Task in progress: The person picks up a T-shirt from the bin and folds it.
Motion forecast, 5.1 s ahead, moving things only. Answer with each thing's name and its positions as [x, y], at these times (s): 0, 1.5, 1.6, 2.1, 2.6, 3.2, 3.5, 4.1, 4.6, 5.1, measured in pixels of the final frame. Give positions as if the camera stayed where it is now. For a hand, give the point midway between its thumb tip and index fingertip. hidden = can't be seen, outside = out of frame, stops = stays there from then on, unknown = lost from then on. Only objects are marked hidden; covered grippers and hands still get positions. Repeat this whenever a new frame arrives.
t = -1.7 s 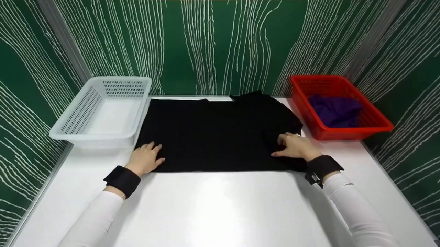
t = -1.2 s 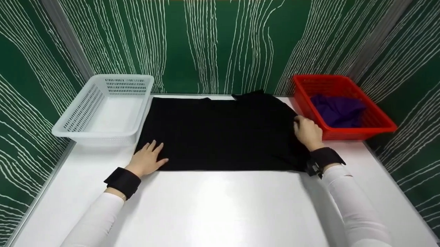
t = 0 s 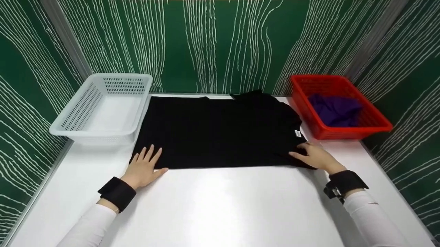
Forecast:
black T-shirt: [221, 132] [221, 132] [221, 133] [223, 143] [224, 150] [224, 151] [224, 159] [226, 162] stops
left hand: [172, 157] [181, 150] [180, 151] [178, 164] [181, 157] [186, 144] [186, 151] [186, 126] [174, 117] [170, 117]
right hand: [303, 149] [281, 148] [282, 150] [287, 166] [286, 154] [278, 138] [280, 145] [279, 122] [281, 111] [283, 112]

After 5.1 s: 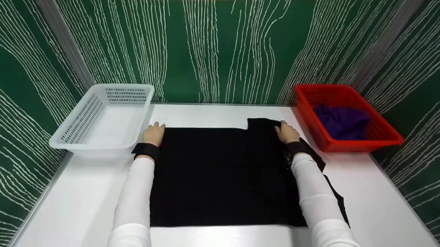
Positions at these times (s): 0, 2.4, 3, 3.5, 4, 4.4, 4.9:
right hand: [287, 123] [297, 170] [294, 184] [296, 187] [281, 183] [279, 184] [272, 179]

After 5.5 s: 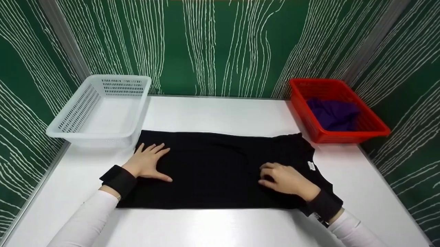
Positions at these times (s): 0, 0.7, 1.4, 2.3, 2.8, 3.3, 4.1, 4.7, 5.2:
left hand: [179, 162] [177, 164] [179, 170] [189, 173] [206, 185] [202, 176] [209, 192] unknown
right hand: [270, 174] [276, 167] [274, 163] [262, 145] [259, 135] [251, 137] [238, 136] [234, 137] [235, 137]

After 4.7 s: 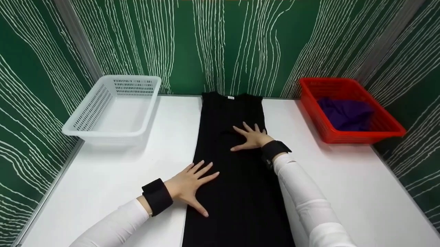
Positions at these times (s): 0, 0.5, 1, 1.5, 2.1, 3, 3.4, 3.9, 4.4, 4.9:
black T-shirt: [235, 167] [234, 166] [234, 167] [234, 168] [234, 167] [234, 167] [233, 150] [232, 137] stops
right hand: [242, 137] [243, 137] [263, 187] [280, 229] [278, 222] [287, 218] [286, 179] [274, 136] [276, 131] [275, 129]

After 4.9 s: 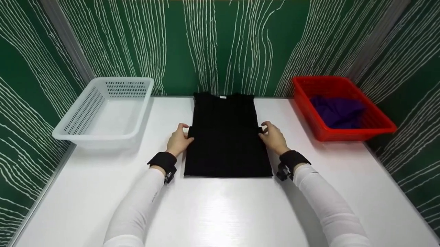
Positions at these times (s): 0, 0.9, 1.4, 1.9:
left hand: [200, 131] [214, 166] [207, 166] unknown
right hand: [269, 128] [257, 165] [266, 165] unknown

